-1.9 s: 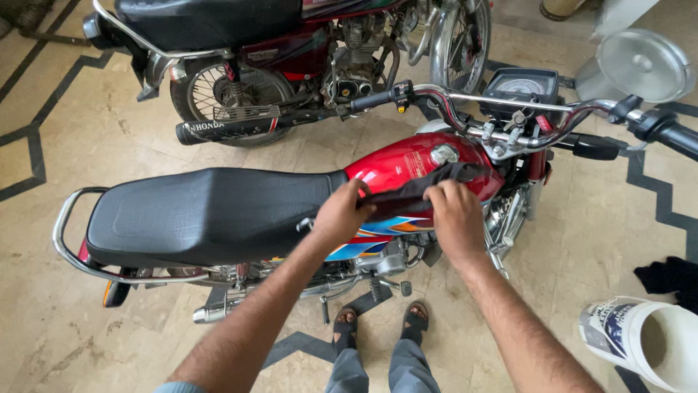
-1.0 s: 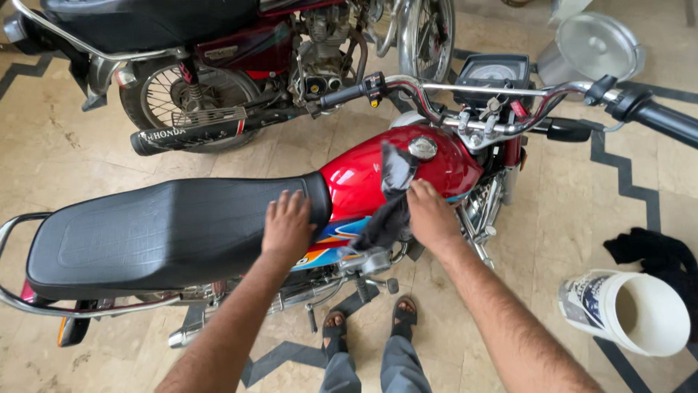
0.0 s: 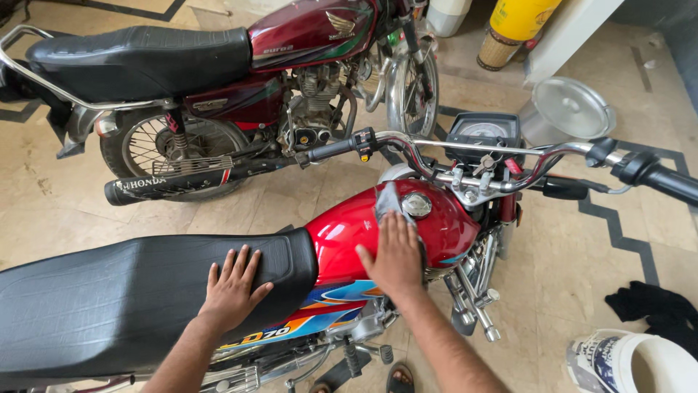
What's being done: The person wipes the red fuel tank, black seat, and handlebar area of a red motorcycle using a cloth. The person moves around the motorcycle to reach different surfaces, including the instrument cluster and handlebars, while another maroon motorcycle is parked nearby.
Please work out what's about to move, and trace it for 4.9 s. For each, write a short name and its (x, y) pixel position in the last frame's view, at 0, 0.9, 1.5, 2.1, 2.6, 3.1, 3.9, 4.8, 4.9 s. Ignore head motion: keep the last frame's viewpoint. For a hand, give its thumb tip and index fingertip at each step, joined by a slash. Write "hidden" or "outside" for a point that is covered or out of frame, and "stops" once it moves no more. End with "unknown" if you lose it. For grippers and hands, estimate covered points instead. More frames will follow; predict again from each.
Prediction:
dark and light gray cloth: (389, 207) (374, 193) (390, 263) (412, 215) (429, 220) (429, 269) (436, 266) (448, 249) (442, 258)
left hand: (270, 286)/(255, 251) (267, 287)/(254, 252) (267, 287)/(253, 251) (266, 285)/(252, 251) (266, 285)/(252, 251) (265, 286)/(251, 253) (271, 265)/(253, 249) (272, 248)/(261, 230) (271, 247)/(260, 229)
right hand: (362, 245)/(386, 213) (348, 238)/(367, 202) (363, 201)/(391, 182) (396, 241)/(410, 225) (419, 233)/(425, 224) (426, 199)/(426, 208) (424, 198)/(423, 188) (415, 184)/(407, 181) (400, 195)/(399, 186)

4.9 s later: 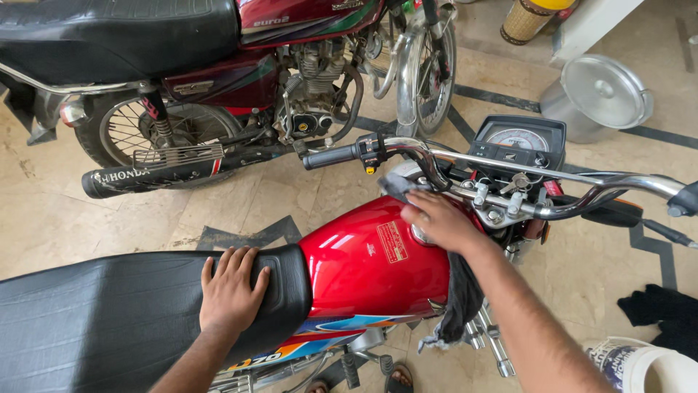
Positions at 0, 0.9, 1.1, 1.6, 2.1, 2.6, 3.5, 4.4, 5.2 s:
dark and light gray cloth: (461, 286) (488, 245) (476, 236) (475, 268) (446, 211) (404, 192) (430, 292) (422, 258) (412, 230)
right hand: (415, 210)/(414, 196) (487, 261)/(493, 247) (469, 271)/(484, 250) (426, 298)/(462, 277) (430, 238)/(440, 212) (395, 221)/(394, 210) (350, 289)/(340, 260) (444, 172)/(454, 138) (403, 153)/(389, 130)

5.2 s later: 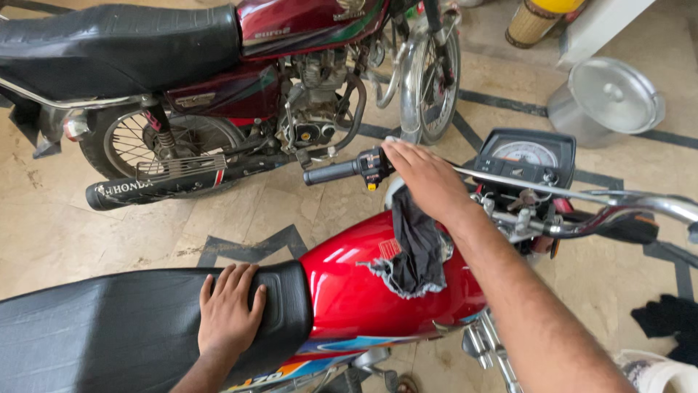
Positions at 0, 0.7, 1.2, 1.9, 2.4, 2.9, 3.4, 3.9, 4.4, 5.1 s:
dark and light gray cloth: (414, 246) (382, 215) (364, 189) (296, 259) (293, 267) (273, 285) (280, 272) (274, 269) (271, 284) (285, 264)
left hand: (262, 288)/(252, 265) (261, 286)/(253, 262) (262, 285)/(253, 261) (264, 288)/(251, 269) (255, 286)/(248, 263) (228, 325)/(224, 290) (186, 337)/(184, 298) (186, 336)/(179, 302) stops
right hand: (404, 167)/(389, 144) (358, 176)/(361, 161) (363, 176)/(356, 149) (289, 302)/(283, 275) (269, 317)/(276, 288) (276, 318)/(267, 300) (238, 321)/(247, 286) (255, 304)/(262, 276) (274, 320)/(276, 301) (242, 295)/(255, 262)

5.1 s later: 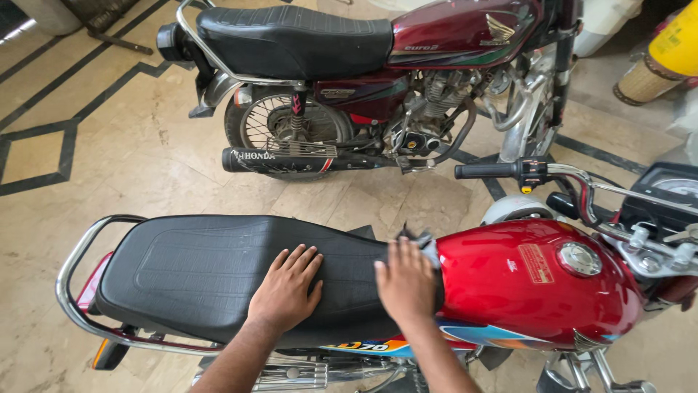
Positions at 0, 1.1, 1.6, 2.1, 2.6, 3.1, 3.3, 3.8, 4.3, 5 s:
dark and light gray cloth: (420, 246) (427, 253) (348, 251) (354, 251) (364, 256) (316, 251) (273, 245) (252, 218) (346, 242) (258, 217)
left hand: (320, 283)/(317, 253) (318, 281)/(317, 253) (315, 280)/(316, 254) (317, 281)/(317, 256) (257, 296)/(258, 253) (214, 277)/(218, 246) (209, 277)/(215, 247) (206, 277)/(214, 252) stops
right hand: (376, 263)/(392, 237) (389, 282)/(406, 256) (329, 304)/(332, 269) (329, 298)/(336, 265) (332, 287)/(349, 259) (285, 280)/(305, 254) (250, 293)/(258, 261) (223, 250)/(235, 223) (307, 249)/(326, 232) (223, 248)/(241, 223)

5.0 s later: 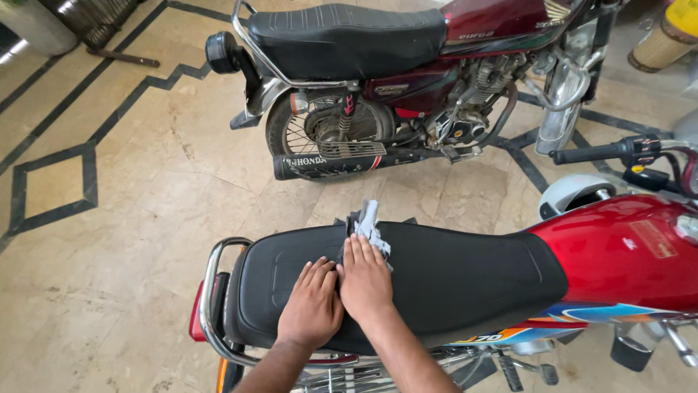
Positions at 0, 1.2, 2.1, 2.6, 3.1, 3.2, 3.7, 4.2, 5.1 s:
dark and light gray cloth: (366, 229) (426, 230) (365, 245) (362, 221) (378, 214) (373, 215) (326, 229) (485, 263) (494, 274)
left hand: (337, 294)/(335, 272) (335, 298)/(333, 274) (335, 299)/(333, 275) (336, 300)/(332, 275) (336, 300)/(331, 275) (336, 299)/(332, 275) (337, 314)/(337, 291) (334, 307)/(334, 288) (330, 300)/(330, 286)
right hand: (338, 263)/(349, 237) (401, 251)/(411, 227) (374, 294)/(365, 271) (329, 241)/(341, 236) (377, 212)/(386, 219) (376, 214)/(384, 223) (309, 259)/(307, 231) (462, 290)/(471, 270) (462, 299)/(478, 276)

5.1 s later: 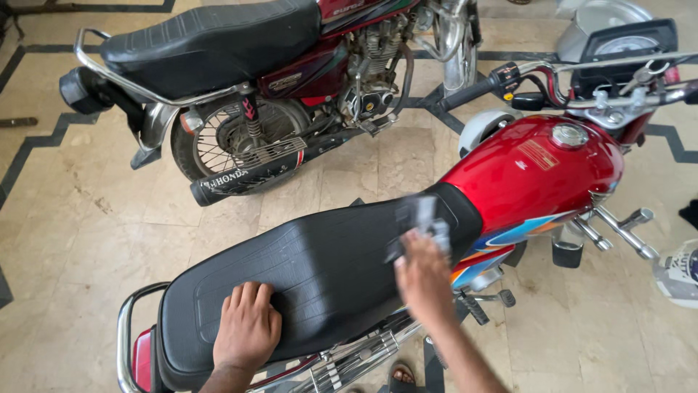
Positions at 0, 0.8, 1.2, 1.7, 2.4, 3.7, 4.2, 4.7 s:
dark and light gray cloth: (421, 227) (398, 260) (492, 217) (467, 258) (516, 231) (442, 215) (470, 277) (412, 311)
left hand: (271, 309)/(268, 295) (371, 262)/(355, 234) (371, 263)/(350, 237) (368, 263)/(350, 235) (363, 266)/(347, 238) (365, 277)/(352, 249) (393, 305)/(383, 266) (396, 304)/(389, 267)
right hand: (399, 261)/(408, 234) (369, 300)/(385, 274) (445, 233)/(470, 220) (443, 252)/(466, 255) (467, 238)/(498, 231) (425, 252)/(429, 227) (443, 287)/(453, 279) (380, 326)/(395, 308)

